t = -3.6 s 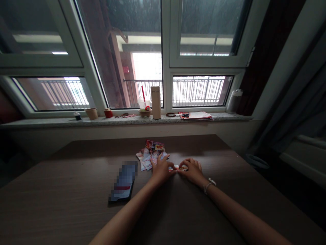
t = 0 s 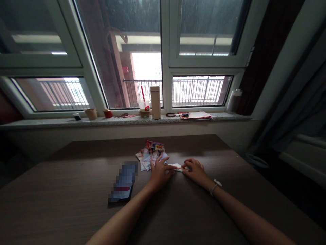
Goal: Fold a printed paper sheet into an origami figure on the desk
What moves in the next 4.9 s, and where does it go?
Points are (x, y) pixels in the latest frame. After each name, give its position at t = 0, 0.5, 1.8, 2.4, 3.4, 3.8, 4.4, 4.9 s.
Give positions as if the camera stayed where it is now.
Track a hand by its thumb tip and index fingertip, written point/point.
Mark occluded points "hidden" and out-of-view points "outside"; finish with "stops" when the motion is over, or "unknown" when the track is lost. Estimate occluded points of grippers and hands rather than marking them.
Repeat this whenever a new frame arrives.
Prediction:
right hand: (184, 171)/(182, 169) (182, 173)/(182, 175) (182, 174)/(177, 172) (180, 174)/(178, 173) (179, 170)/(179, 171) stops

